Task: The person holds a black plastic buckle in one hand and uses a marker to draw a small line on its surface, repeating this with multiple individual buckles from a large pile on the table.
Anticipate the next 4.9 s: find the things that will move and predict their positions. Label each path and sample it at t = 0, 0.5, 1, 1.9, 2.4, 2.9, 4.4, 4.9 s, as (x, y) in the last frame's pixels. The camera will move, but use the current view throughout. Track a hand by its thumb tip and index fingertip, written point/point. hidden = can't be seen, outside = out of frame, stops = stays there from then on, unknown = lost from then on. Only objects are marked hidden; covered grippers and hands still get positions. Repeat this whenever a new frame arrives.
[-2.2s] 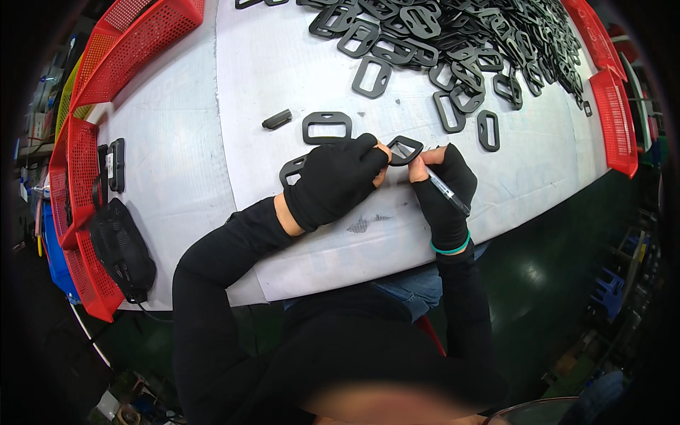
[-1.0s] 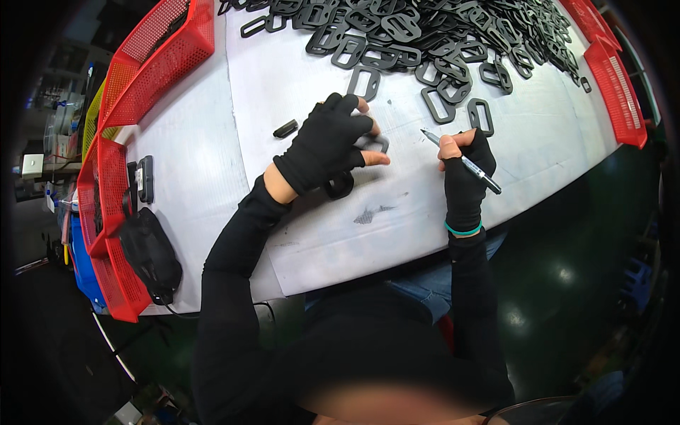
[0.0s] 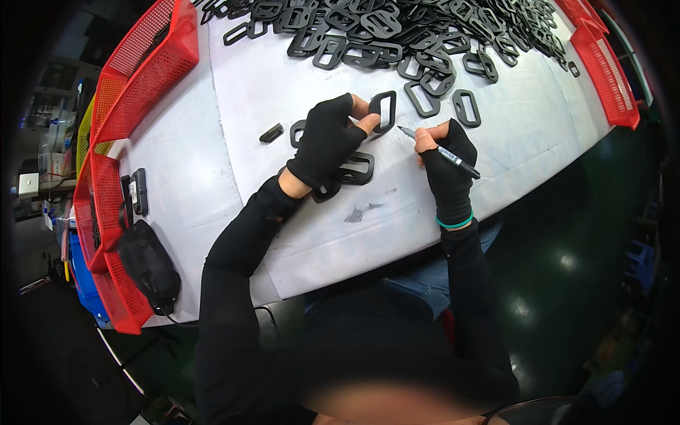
marker pen: (441, 152) (433, 151) (436, 151) (436, 163) (439, 156) (446, 153) (439, 157) (434, 164)
black plastic buckle: (382, 112) (385, 114) (387, 117) (400, 135) (390, 125) (371, 126) (389, 120) (397, 131)

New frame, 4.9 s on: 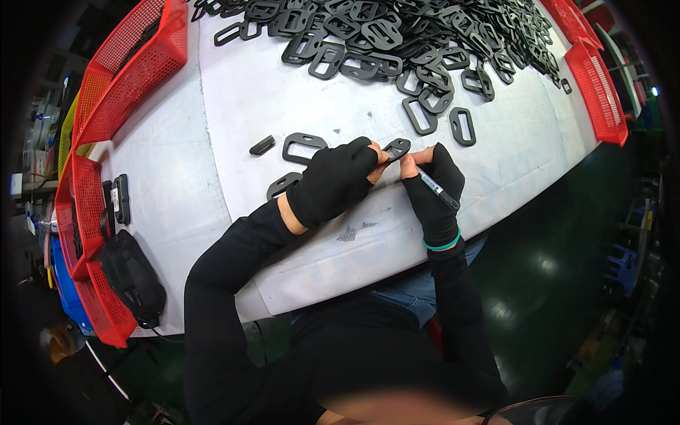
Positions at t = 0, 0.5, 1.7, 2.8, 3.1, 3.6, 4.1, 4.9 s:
marker pen: (429, 183) (439, 176) (446, 170) (448, 168) (454, 170) (450, 167) (447, 167) (445, 171)
black plastic buckle: (350, 187) (350, 187) (350, 187) (350, 187) (347, 187) (161, 74) hidden hidden
black plastic buckle: (395, 150) (383, 138) (318, 154) (318, 154) (318, 154) (318, 154) (318, 154) (318, 130)
black plastic buckle: (284, 187) (284, 187) (284, 187) (318, 201) (327, 204) (162, 97) hidden hidden
black plastic buckle: (317, 204) (317, 204) (317, 204) (317, 204) (249, 155) (159, 89) hidden hidden
left hand: (379, 169)/(380, 159) (376, 146)/(367, 141) (265, 137)/(271, 128) (317, 193)/(336, 187) (323, 201)/(323, 196) (167, 91)/(166, 72) (227, 94)/(230, 79) (302, 141)/(301, 133)
right hand: (405, 157)/(413, 163) (415, 154)/(423, 162) (428, 146)/(433, 156) (430, 145)/(435, 154) (436, 147)/(441, 158) (438, 144)/(439, 154) (430, 144)/(435, 156) (429, 149)/(434, 159)

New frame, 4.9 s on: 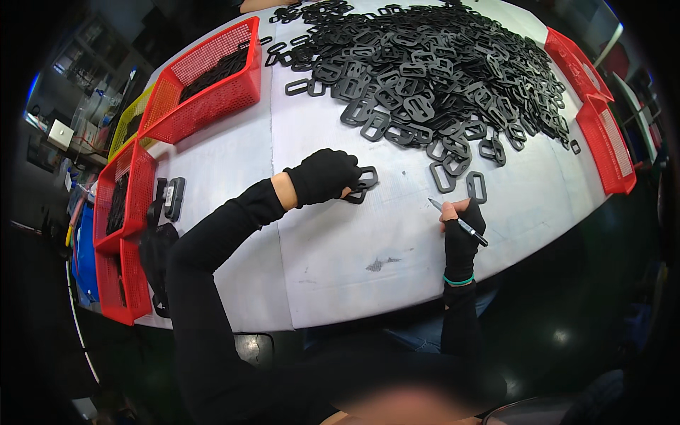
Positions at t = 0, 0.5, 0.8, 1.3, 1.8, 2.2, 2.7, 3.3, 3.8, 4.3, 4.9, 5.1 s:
marker pen: (459, 222) (459, 222) (455, 222) (464, 224) (455, 222) (470, 227) (467, 225) (454, 247) (433, 258) (441, 252) (477, 237) (442, 244)
black plastic buckle: (363, 177) (304, 84) hidden hidden hidden hidden hidden hidden hidden hidden hidden hidden
black plastic buckle: (355, 193) (297, 107) hidden hidden hidden hidden hidden hidden hidden hidden hidden hidden
black plastic buckle: hidden hidden hidden hidden hidden (402, 204) (399, 211) (387, 215) stops
black plastic buckle: hidden hidden hidden hidden hidden (425, 222) (425, 222) (425, 222) (422, 217) (443, 214) stops
left hand: (347, 187)/(347, 181) (288, 112)/(290, 97) (204, 58)/(204, 46) (392, 115)/(373, 84) (396, 176)/(397, 143) (380, 184)/(389, 170) (395, 218)/(409, 202) (377, 219)/(375, 219) (377, 213)/(375, 223) (381, 219)/(375, 225) (381, 215)/(376, 219) (381, 223)/(374, 223)
right hand: (447, 203)/(451, 212) (445, 203)/(451, 212) (440, 203)/(446, 211) (450, 205)/(456, 213) (441, 203)/(447, 211) (452, 203)/(456, 211) (454, 202)/(457, 210) (438, 227)/(443, 233) (414, 244)/(420, 244) (427, 234)/(436, 231) (471, 219)/(468, 226) (427, 226)/(432, 232)

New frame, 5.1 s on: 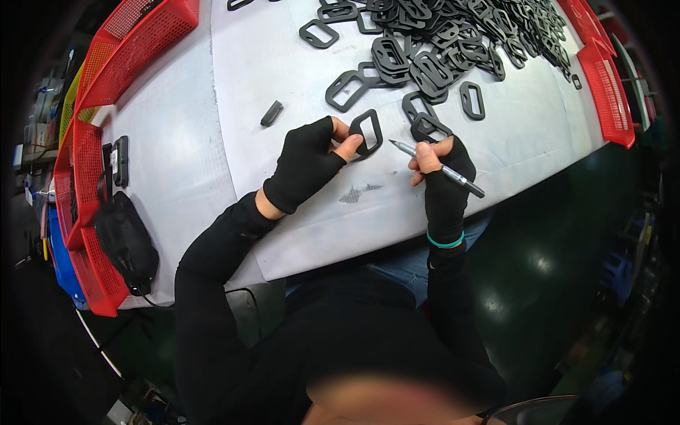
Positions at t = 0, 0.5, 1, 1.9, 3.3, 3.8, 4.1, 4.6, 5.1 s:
marker pen: (438, 168) (428, 169) (432, 172) (429, 185) (429, 175) (425, 174) (426, 174) (427, 186) (425, 184)
black plastic buckle: (365, 133) (370, 136) (375, 139) (390, 154) (372, 130) (373, 135) (374, 134) (391, 151) (390, 153)
left hand: (358, 142)/(349, 142) (363, 146)/(352, 144) (367, 152)/(357, 149) (370, 175)/(375, 162) (363, 126)/(357, 127) (366, 142)/(356, 141) (369, 141)/(359, 137) (373, 169)/(373, 157) (371, 173)/(374, 159)
right hand: (419, 145)/(424, 153) (402, 148)/(413, 158) (408, 151)/(416, 158) (400, 156)/(410, 163) (409, 153)/(417, 158) (402, 152)/(411, 159) (403, 151)/(411, 159) (402, 158)/(411, 166) (400, 157)/(409, 165)

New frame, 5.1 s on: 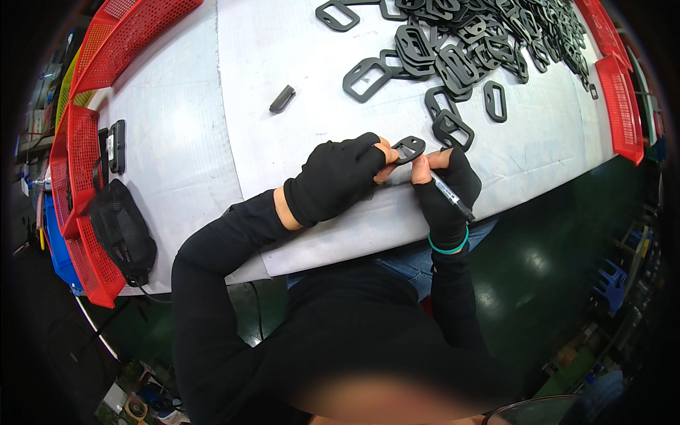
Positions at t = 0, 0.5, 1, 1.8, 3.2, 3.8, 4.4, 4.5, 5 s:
marker pen: (441, 186) (458, 178) (453, 179) (442, 182) (447, 177) (445, 177) (448, 185) (447, 184) (455, 181)
black plastic buckle: (407, 150) (375, 138) (385, 119) (406, 146) (356, 160) stops
black plastic buckle: (367, 80) (367, 80) (367, 80) (367, 80) (405, 127) (404, 126) (417, 148) (418, 148) (388, 116)
left hand: (384, 170)/(390, 156) (373, 119)/(354, 111) (379, 123)/(372, 114) (383, 161)/(388, 149) (390, 137)/(379, 127) (391, 139)/(380, 131) (388, 164)/(389, 153) (388, 165)/(390, 153) (356, 95)/(347, 87)
right hand: (418, 156)/(426, 164) (439, 151)/(445, 162) (431, 153)/(440, 163) (417, 153)/(426, 160) (426, 149)/(435, 159) (424, 151)/(431, 160) (423, 155)/(431, 161) (424, 155)/(432, 161) (434, 155)/(442, 163)

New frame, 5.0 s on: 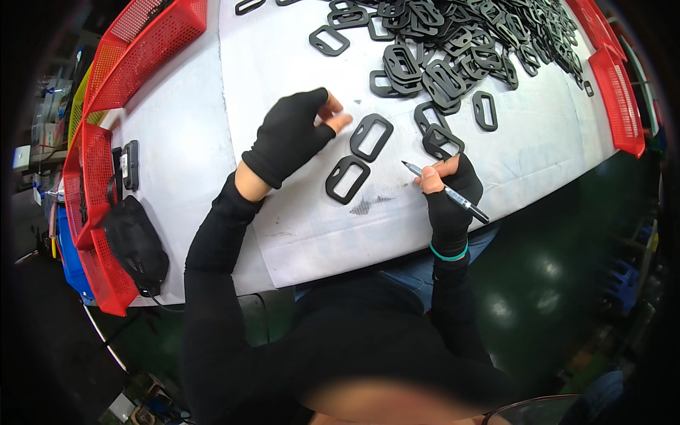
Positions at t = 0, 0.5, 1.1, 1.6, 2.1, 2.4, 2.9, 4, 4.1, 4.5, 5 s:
marker pen: (446, 191) (447, 186) (457, 201) (453, 200) (458, 205) (468, 213) (471, 187) (462, 185) (462, 185) (471, 183) (473, 184)
black plastic buckle: hidden (392, 48) (410, 158) (411, 159) (417, 165) (418, 180) (410, 183) (410, 184) (410, 183) (377, 166) (381, 160)
left hand: (347, 116)/(339, 109) (400, 51)/(376, 46) (405, 158)/(398, 150) (408, 161)/(402, 152) (407, 174)/(405, 162) (394, 195)/(406, 186) (381, 184)/(405, 175) (381, 186)/(403, 177) (380, 184)/(403, 176) (362, 157)/(371, 150) (370, 145)/(375, 133)
right hand: (424, 168)/(433, 176) (426, 161)/(434, 169) (440, 176)/(446, 184) (434, 176)/(441, 185) (438, 181)/(445, 190) (449, 190)/(456, 197) (452, 162)/(458, 177) (436, 164)/(446, 178) (437, 164)/(447, 178) (455, 156)/(458, 172) (459, 156)/(459, 171)

